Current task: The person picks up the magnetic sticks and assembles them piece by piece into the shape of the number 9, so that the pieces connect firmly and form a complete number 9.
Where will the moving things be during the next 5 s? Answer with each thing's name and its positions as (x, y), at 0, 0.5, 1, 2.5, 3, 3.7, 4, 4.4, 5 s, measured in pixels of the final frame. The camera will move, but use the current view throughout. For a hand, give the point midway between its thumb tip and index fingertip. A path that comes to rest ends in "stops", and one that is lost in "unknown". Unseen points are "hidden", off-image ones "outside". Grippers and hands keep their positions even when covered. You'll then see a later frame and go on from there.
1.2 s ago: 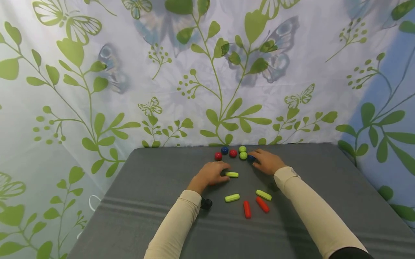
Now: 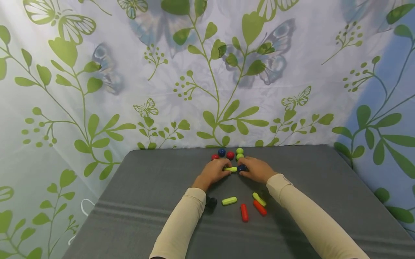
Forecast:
red magnetic ball: (215, 157) (216, 158) (216, 158) (220, 167) stops
red magnetic stick: (205, 184) (205, 184) (205, 184) (205, 184) (204, 184) (206, 183) (213, 175) (217, 176) (219, 176)
left hand: (234, 171) (221, 161) (222, 160) (224, 169) (212, 182) (211, 185) (219, 177) (221, 176) (223, 174)
right hand: (243, 171) (242, 171) (232, 171) (234, 169) (230, 168) stops

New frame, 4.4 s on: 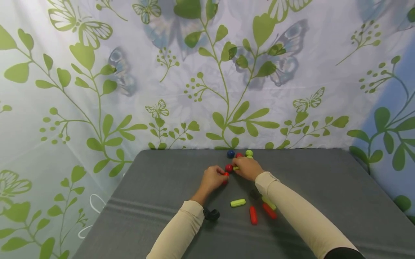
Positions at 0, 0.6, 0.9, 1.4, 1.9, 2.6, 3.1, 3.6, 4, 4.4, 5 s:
blue magnetic ball: (231, 154) (231, 154) (231, 154) (231, 154) (231, 154) (231, 152) (222, 152) (221, 172) (226, 186) stops
left hand: (229, 177) (232, 175) (232, 175) (232, 176) (226, 157) (236, 154) (229, 154) (226, 174) (231, 189) stops
right hand: (237, 170) (237, 170) (237, 169) (238, 170) (237, 170) (237, 169) (232, 169) (232, 169) (232, 170) (232, 170) (238, 179)

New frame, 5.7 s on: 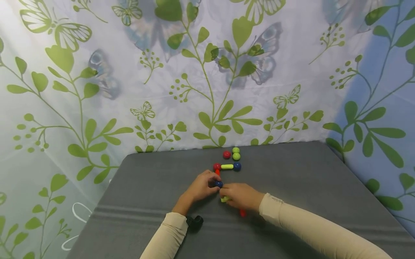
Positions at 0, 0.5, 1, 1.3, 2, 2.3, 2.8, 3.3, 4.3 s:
yellow-green magnetic stick: (226, 199) (231, 185) stops
yellow-green magnetic stick: (256, 195) (256, 195) (256, 195) (256, 195) (256, 195) (254, 192) (253, 188) (243, 175) (240, 175)
left hand: (223, 186) (223, 186) (223, 186) (223, 186) (224, 186) (228, 172) (237, 165) stops
right hand: (227, 202) (233, 188) (229, 187) (229, 186) (249, 186) (255, 193) (258, 190) (247, 178) (241, 173)

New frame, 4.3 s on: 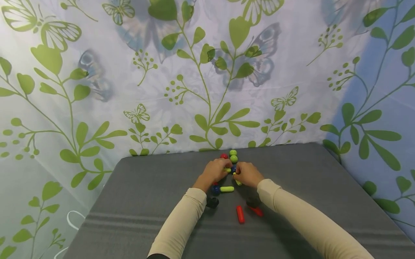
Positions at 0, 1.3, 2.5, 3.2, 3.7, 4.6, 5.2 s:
yellow-green magnetic ball: (233, 159) (233, 159) (233, 159) (239, 164) (238, 187) stops
left hand: (232, 170) (230, 171) (231, 192) stops
right hand: (239, 176) (238, 168) (236, 160) (243, 166) (242, 188) (242, 179) (238, 181)

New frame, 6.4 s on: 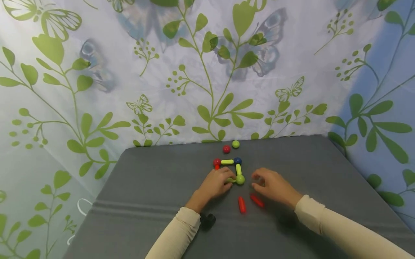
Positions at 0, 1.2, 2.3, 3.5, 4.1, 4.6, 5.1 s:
red magnetic stick: (257, 200) (249, 186) (244, 190) stops
yellow-green magnetic ball: (235, 145) (235, 145) (235, 145) (235, 145) (241, 147) (254, 183) (251, 200)
left hand: (237, 182) (239, 182) (239, 182) (239, 180) (239, 179) (242, 180) (249, 185)
right hand: (255, 184) (252, 190) (247, 190) (237, 143) (243, 149) (255, 184) (254, 203)

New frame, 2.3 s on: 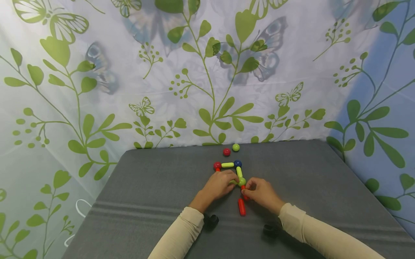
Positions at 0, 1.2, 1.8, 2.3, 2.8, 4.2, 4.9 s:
yellow-green magnetic ball: (236, 147) (236, 147) (242, 149) (254, 185) (252, 202) (248, 203) (248, 203)
red magnetic stick: (242, 207) (242, 207) (242, 207) (242, 207) (242, 207) (242, 210) (231, 201)
left hand: (240, 184) (239, 182) (240, 181) (242, 182) (249, 187) (243, 213) (236, 203)
right hand: (247, 192) (238, 146) (243, 152) (255, 186) (254, 205) (250, 205) (250, 205)

